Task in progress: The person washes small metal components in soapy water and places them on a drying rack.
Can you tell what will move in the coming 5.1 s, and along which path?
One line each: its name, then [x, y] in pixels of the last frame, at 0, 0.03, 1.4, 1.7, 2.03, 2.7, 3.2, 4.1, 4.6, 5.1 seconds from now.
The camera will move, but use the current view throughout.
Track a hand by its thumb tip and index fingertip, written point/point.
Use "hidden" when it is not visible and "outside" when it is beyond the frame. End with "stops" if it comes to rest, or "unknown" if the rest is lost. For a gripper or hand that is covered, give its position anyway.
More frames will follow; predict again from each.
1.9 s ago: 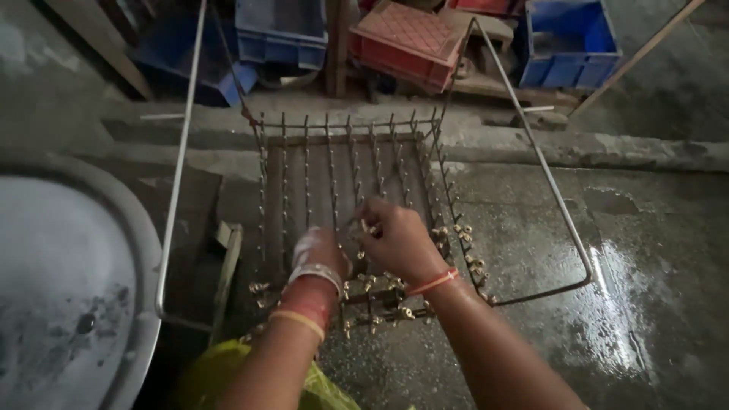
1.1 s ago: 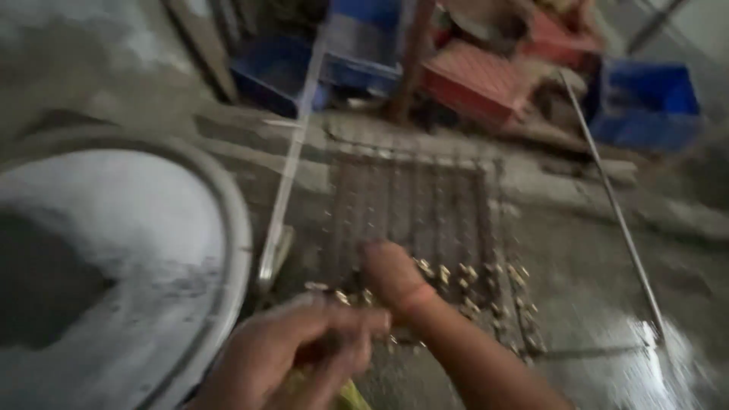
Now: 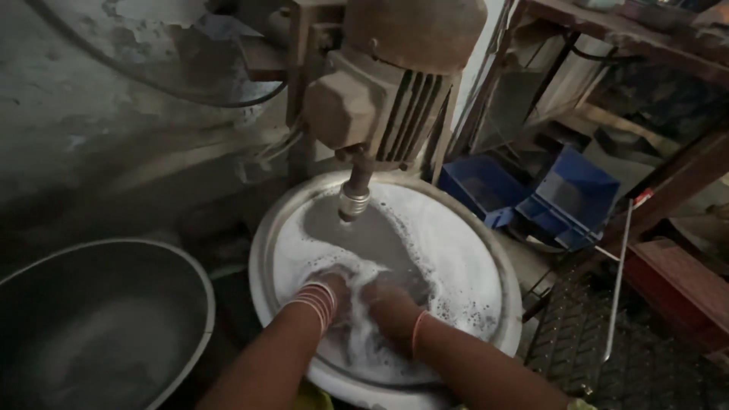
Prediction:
handful of brass fittings: hidden hidden [364, 309] [376, 318] [389, 318] [364, 307] [355, 296] [357, 288] [356, 299] [355, 301]
small brass fitting: hidden hidden hidden [394, 266] [368, 238] [358, 224] hidden hidden hidden hidden
left hand: [339, 312]/[341, 303] [340, 313]/[339, 303] [345, 288]/[355, 285] [348, 290]/[361, 294] [357, 295]/[375, 296] [339, 294]/[362, 288] [329, 281]/[348, 270] [338, 270]/[350, 264] [347, 267]/[346, 269] [340, 275]/[350, 274]
right hand: [378, 329]/[374, 314] [377, 323]/[370, 308] [377, 311]/[369, 279] [399, 251]/[382, 247] [363, 245]/[362, 244] [355, 235]/[358, 233] [362, 260]/[356, 257] [372, 236]/[368, 241] [359, 272]/[356, 268] [361, 253]/[367, 245]

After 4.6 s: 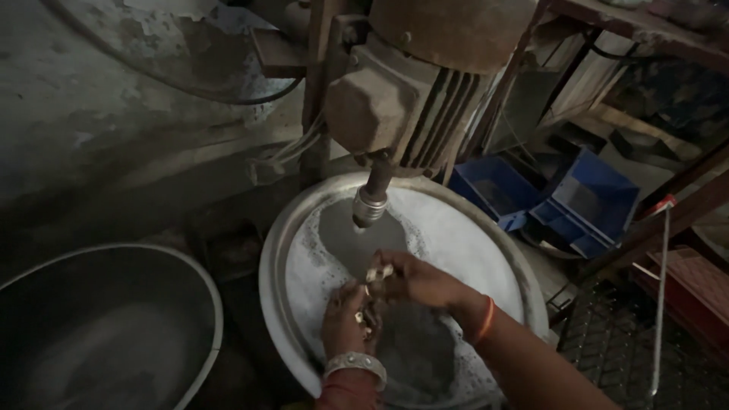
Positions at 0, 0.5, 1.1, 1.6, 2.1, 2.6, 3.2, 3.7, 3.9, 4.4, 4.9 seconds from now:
handful of brass fittings: [367, 317] [366, 320] [361, 317] [350, 299] [354, 315] [366, 324] [360, 321] [356, 315] [354, 313] stops
left hand: [357, 281]/[355, 283] [350, 291]/[360, 289] [340, 299]/[353, 286] [320, 282]/[343, 276] [337, 295]/[354, 297] [344, 293]/[356, 296] [341, 293]/[353, 298] [332, 293]/[343, 293] [332, 288]/[342, 288] [349, 276]/[349, 289] [358, 285]/[354, 285]
right hand: [373, 289]/[367, 283] [364, 260]/[370, 251] [363, 253]/[360, 224] [373, 273]/[375, 292] [364, 279]/[363, 263] [370, 261]/[366, 253] [360, 247]/[366, 246] [371, 261]/[366, 246] [379, 245]/[376, 249] [371, 301]/[365, 281] [379, 286]/[361, 282]

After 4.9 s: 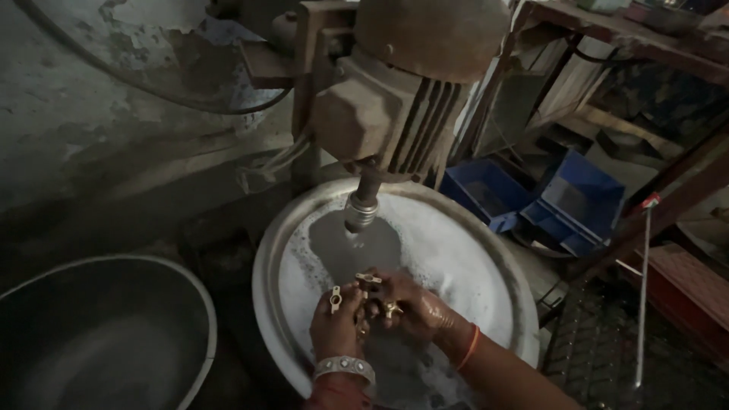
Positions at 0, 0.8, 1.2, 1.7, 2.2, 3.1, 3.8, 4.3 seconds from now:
handful of brass fittings: [351, 307] [356, 318] [353, 309] [350, 302] [368, 313] [360, 316] [356, 317] [342, 295]
left hand: [353, 286]/[350, 286] [336, 292]/[352, 299] [350, 290]/[344, 290] [353, 282]/[344, 289] [358, 279]/[360, 284] [344, 298]/[352, 306] [320, 297]/[346, 298] [324, 281]/[341, 283]
right hand: [374, 286]/[356, 282] [352, 248]/[362, 249] [356, 250]/[353, 227] [354, 281]/[350, 279] [369, 260]/[362, 273] [356, 245]/[366, 244] [371, 253]/[355, 250] [349, 294]/[344, 288]

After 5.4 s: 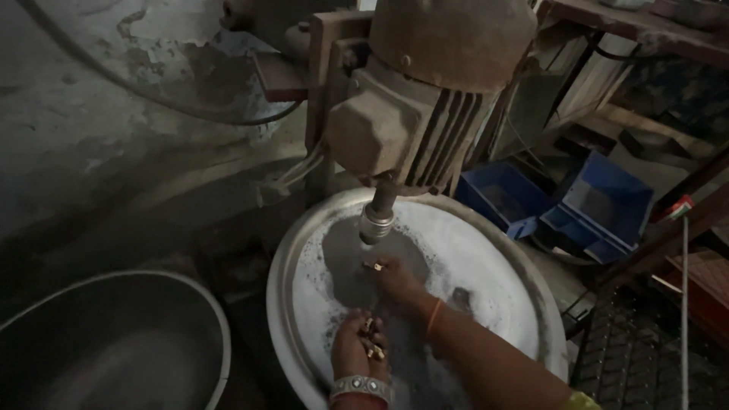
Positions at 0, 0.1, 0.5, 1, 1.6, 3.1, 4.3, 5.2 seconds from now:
handful of brass fittings: [371, 341] [371, 340] [369, 335] [365, 333] [397, 285] [578, 403] outside outside
left hand: [356, 312]/[360, 313] [355, 313]/[359, 312] [358, 315]/[354, 307] [349, 315]/[355, 319] [364, 309]/[361, 309] [557, 378]/[547, 373] [553, 390]/[553, 386] outside
right hand: [365, 269]/[362, 272] [367, 271]/[368, 265] [366, 253]/[370, 241] [370, 257]/[374, 238] [395, 266]/[386, 271] outside/[585, 400] outside outside/[659, 406]

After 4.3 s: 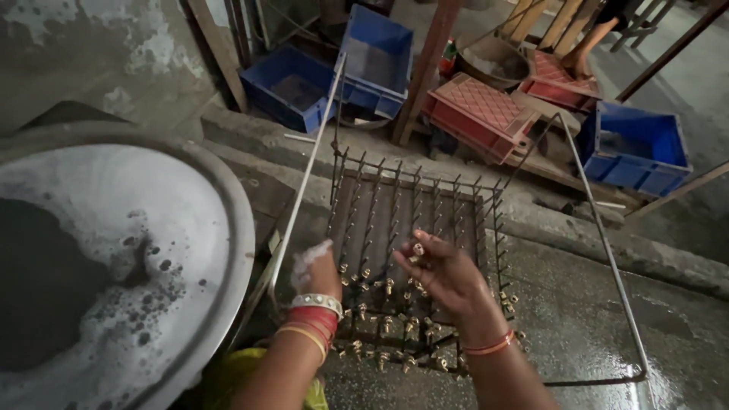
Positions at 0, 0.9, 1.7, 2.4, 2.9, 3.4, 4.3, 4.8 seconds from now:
handful of brass fittings: [417, 252] [368, 250] [342, 239] [360, 247] [376, 254] hidden hidden hidden
left hand: [324, 252]/[328, 248] [371, 251]/[359, 246] [327, 223]/[325, 230] [322, 223]/[323, 226] [379, 254]/[374, 239] [373, 296]/[386, 288] outside [81, 272]/[72, 268]
right hand: [423, 239]/[422, 239] [391, 238]/[391, 224] [342, 242]/[341, 235] [367, 240]/[363, 225] [382, 260]/[377, 251] [398, 244]/[401, 239] [96, 350]/[40, 298] [86, 283]/[98, 264]

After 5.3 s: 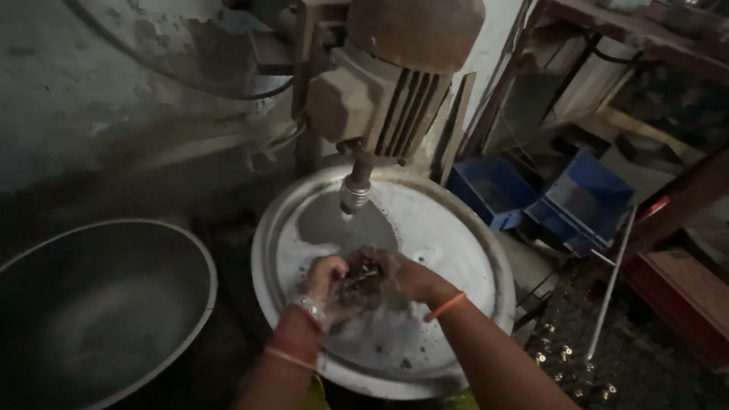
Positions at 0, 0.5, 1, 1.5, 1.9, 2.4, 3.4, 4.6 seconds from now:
handful of brass fittings: [361, 279] [346, 291] [338, 285] [335, 280] [336, 276] [340, 276] [329, 270] [327, 277]
small brass fitting: hidden hidden [383, 258] [369, 222] [371, 223] [362, 216] hidden hidden
left hand: [350, 264]/[357, 273] [333, 265]/[348, 268] [317, 264]/[332, 265] [307, 262]/[326, 260] [312, 257]/[327, 256] [316, 260]/[328, 256] [300, 257]/[319, 249] [306, 258]/[320, 257]
right hand: [368, 295]/[352, 265] [370, 317]/[350, 278] [391, 245]/[375, 241] [365, 230]/[367, 235] [357, 241]/[361, 237] [361, 223]/[366, 216] [330, 285]/[331, 271] [357, 251]/[351, 243]

